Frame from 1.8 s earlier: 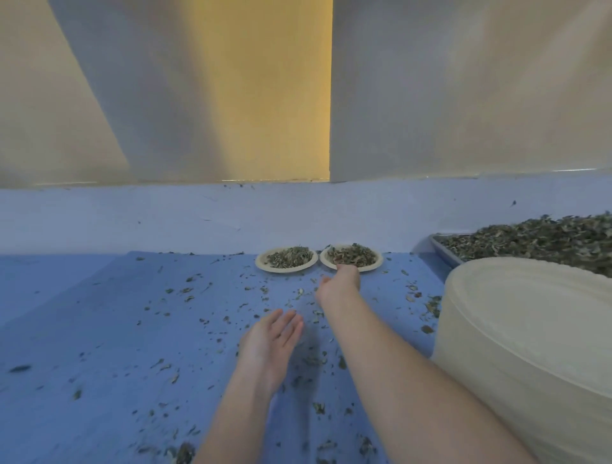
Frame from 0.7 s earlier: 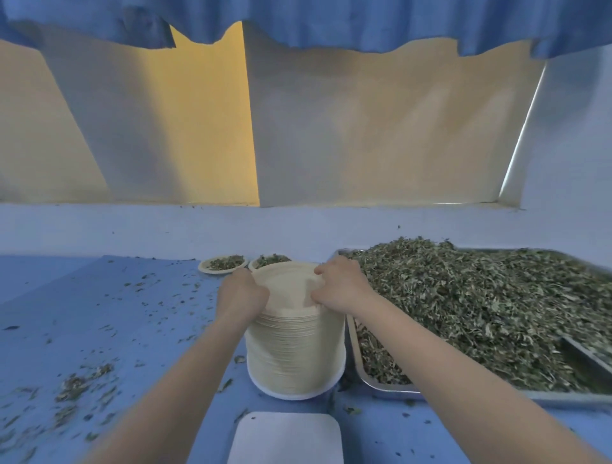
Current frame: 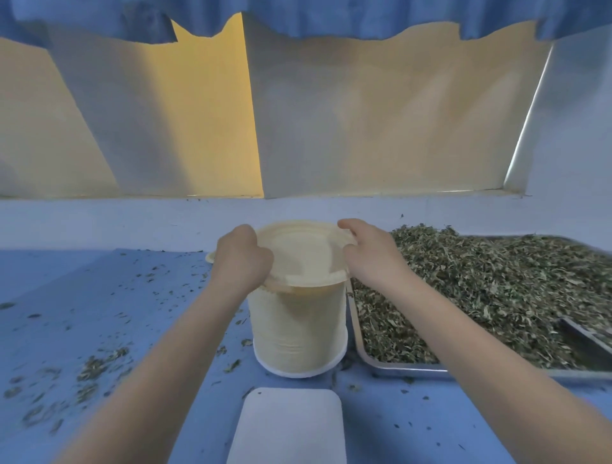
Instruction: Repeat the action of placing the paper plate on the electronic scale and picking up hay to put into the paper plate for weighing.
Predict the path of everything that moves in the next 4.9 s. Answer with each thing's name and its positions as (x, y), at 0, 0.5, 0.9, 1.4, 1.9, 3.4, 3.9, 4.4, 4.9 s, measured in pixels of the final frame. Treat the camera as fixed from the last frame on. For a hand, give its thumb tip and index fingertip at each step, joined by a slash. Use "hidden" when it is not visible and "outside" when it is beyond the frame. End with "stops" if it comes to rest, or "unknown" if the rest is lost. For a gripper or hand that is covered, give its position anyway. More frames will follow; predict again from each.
beige paper plate: (302, 253) (297, 389) (288, 419) (285, 429) (285, 437) stops
handful of dried hay: hidden hidden hidden hidden hidden (401, 317) (405, 276) (312, 323) (291, 417)
left hand: (244, 255)/(249, 243) (228, 396)/(243, 386) (234, 409)/(231, 371) (238, 409)/(223, 386) (255, 396)/(228, 353) (410, 345)/(399, 301) (421, 324)/(401, 274) (320, 400)/(345, 344) (236, 393)/(259, 355)
right hand: (353, 242)/(338, 213) (355, 391)/(332, 343) (337, 413)/(323, 368) (330, 398)/(343, 365) (324, 401)/(343, 359) (408, 332)/(402, 302) (402, 292)/(403, 263) (299, 357)/(297, 331) (269, 439)/(246, 374)

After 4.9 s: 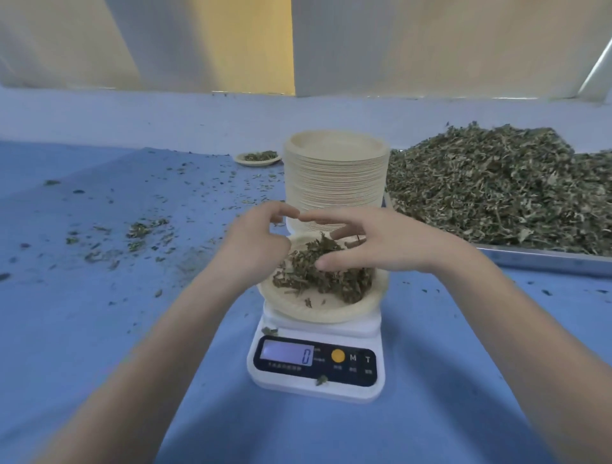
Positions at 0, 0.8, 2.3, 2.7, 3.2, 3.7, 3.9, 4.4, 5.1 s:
small pinch of dried hay: hidden hidden (434, 173) (341, 209) (322, 257) (322, 257) (322, 257) (322, 257) (316, 254)
left hand: (278, 237)/(301, 206) (283, 242)/(291, 223) (419, 196)/(428, 193) (329, 233)/(345, 219) (297, 233)/(323, 215) (316, 230)/(337, 213) (322, 230)/(344, 212) (343, 229)/(369, 212) (262, 244)/(266, 250)
right hand: (313, 264)/(290, 212) (329, 231)/(304, 215) (430, 186)/(430, 188) (340, 225)/(326, 207) (334, 260)/(315, 218) (334, 260)/(317, 225) (340, 262)/(322, 228) (347, 261)/(332, 227) (370, 312)/(343, 219)

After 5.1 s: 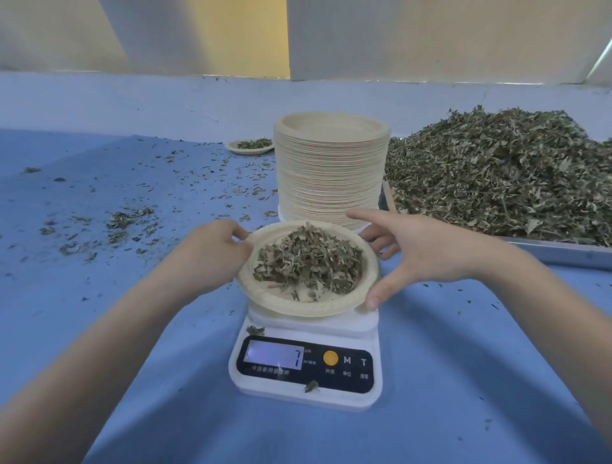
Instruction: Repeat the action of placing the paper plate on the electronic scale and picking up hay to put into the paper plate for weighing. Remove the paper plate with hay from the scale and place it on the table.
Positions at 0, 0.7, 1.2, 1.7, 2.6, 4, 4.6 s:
beige paper plate: (307, 269) (166, 172) (220, 156) (227, 153) (233, 154) stops
beige paper plate: (332, 127) (332, 127) (332, 127) (332, 127) (332, 128) (323, 259) (319, 270)
handful of dried hay: (309, 261) (173, 172) (222, 156) (228, 153) (234, 155) stops
small pinch of dried hay: (308, 245) (161, 155) (216, 146) (224, 145) (236, 152) stops
left hand: (249, 234)/(253, 241) (116, 174)/(108, 172) (210, 164)/(214, 164) (226, 171)/(226, 170) (295, 119)/(294, 112) (264, 245)/(262, 235) (263, 242)/(258, 253)
right hand: (367, 310)/(338, 207) (206, 176)/(216, 179) (230, 166)/(235, 167) (232, 169)/(234, 168) (365, 116)/(368, 109) (384, 252)/(373, 255) (377, 231)/(378, 246)

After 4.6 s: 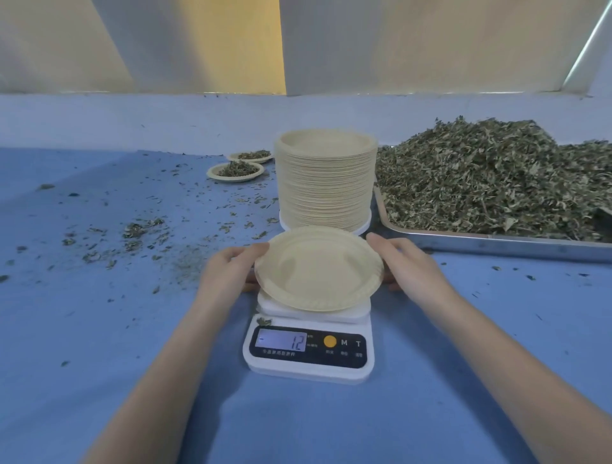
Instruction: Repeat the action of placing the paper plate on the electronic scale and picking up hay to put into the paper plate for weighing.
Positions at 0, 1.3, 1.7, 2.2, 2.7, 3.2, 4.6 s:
handful of dried hay: hidden (443, 208) (433, 218) (428, 214) (432, 162) (325, 244) (322, 257)
left hand: (267, 246)/(263, 256) (432, 225)/(427, 201) (429, 239)/(422, 211) (423, 234)/(421, 210) (425, 183)/(434, 157) (327, 251)/(343, 224) (289, 226)/(283, 217)
right hand: (367, 232)/(370, 246) (445, 217)/(448, 188) (435, 237)/(434, 215) (426, 231)/(421, 204) (430, 183)/(423, 151) (333, 259)/(319, 224) (376, 301)/(352, 222)

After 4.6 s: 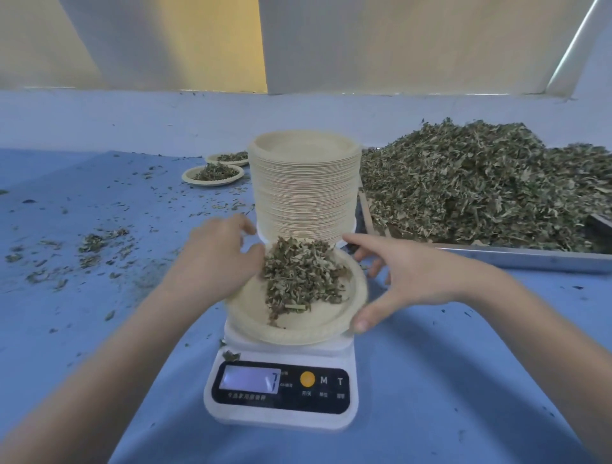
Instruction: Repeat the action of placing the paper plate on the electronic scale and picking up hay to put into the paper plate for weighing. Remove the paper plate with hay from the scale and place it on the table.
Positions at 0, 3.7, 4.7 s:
beige paper plate: (297, 295) (262, 118) hidden
handful of dried hay: (301, 275) (262, 116) hidden
left hand: (264, 240)/(258, 230) (175, 132)/(173, 129) (257, 145)/(247, 125)
right hand: (359, 332)/(334, 234) (192, 121)/(184, 118) (348, 145)/(344, 149)

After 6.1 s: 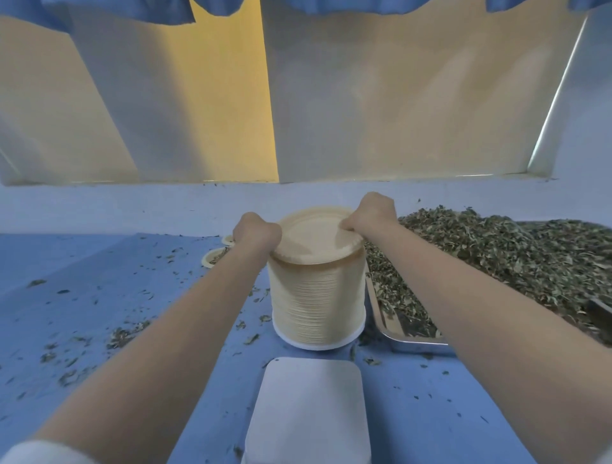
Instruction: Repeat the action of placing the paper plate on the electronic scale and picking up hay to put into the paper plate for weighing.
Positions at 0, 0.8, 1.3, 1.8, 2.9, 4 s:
beige paper plate: (315, 235) (317, 223) (311, 220) (314, 268) (309, 398) (309, 398)
left hand: (262, 240)/(259, 229) (263, 198)/(277, 219) (270, 210)/(267, 203) (254, 260)/(263, 247) (231, 347)/(226, 333) (436, 318)/(425, 288)
right hand: (349, 223)/(362, 219) (356, 216)/(364, 217) (354, 212)/(356, 212) (359, 250)/(361, 260) (386, 343)/(377, 327) (462, 318)/(461, 280)

